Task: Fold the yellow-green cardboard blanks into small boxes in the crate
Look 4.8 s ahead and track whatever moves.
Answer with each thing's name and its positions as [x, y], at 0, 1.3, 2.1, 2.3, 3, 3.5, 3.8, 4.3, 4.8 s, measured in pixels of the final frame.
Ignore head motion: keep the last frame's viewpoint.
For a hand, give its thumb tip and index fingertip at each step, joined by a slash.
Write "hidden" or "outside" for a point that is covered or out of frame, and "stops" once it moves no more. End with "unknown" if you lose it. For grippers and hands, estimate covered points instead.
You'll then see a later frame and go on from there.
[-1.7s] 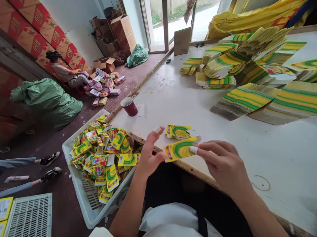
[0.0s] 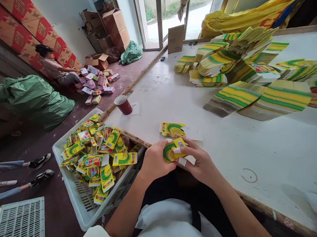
yellow-green cardboard box blank: [174, 150] [101, 127] hidden hidden hidden hidden hidden hidden hidden
yellow-green cardboard box blank: [174, 130] [175, 130] [152, 148] [158, 148] [174, 152] [179, 156] [178, 151] [175, 149] hidden
left hand: [176, 160]/[172, 144] [92, 131]/[110, 129] [140, 139]/[153, 138] [145, 147]/[157, 140] [184, 166]/[175, 144] [183, 166]/[180, 146] [174, 161]/[173, 145] [176, 161]/[176, 144] [83, 138]/[101, 134]
right hand: [179, 156]/[174, 152] [184, 139]/[183, 129] [159, 168]/[161, 153] [165, 162]/[167, 152] [183, 152]/[183, 135] [176, 157]/[172, 142] [184, 154]/[177, 139] [181, 155]/[176, 155] [185, 139]/[180, 131]

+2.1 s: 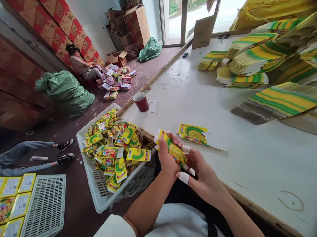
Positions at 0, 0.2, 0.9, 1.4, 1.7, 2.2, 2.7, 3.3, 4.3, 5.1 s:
yellow-green cardboard box blank: [173, 149] [179, 150] [197, 156] [201, 162] [200, 156] [197, 153] hidden hidden hidden hidden
yellow-green cardboard box blank: [195, 134] [195, 134] [195, 134] [195, 134] [195, 134] [195, 134] [194, 134] [172, 149] [203, 162] [202, 157]
left hand: [161, 138]/[174, 138] [168, 146]/[177, 141] [205, 173]/[196, 148] [203, 173]/[201, 151] [193, 165]/[193, 148] [196, 165]/[198, 148] [105, 129]/[120, 128] [165, 137]/[176, 140] [208, 177]/[199, 150] [209, 165]/[196, 150]
right hand: [177, 170]/[180, 155] [184, 165]/[186, 155] [207, 158]/[210, 140] [199, 162]/[193, 145] [206, 159]/[200, 142] [202, 161]/[196, 159] [206, 143]/[201, 134] [178, 170]/[180, 153] [214, 156]/[229, 135] [212, 153]/[201, 143]

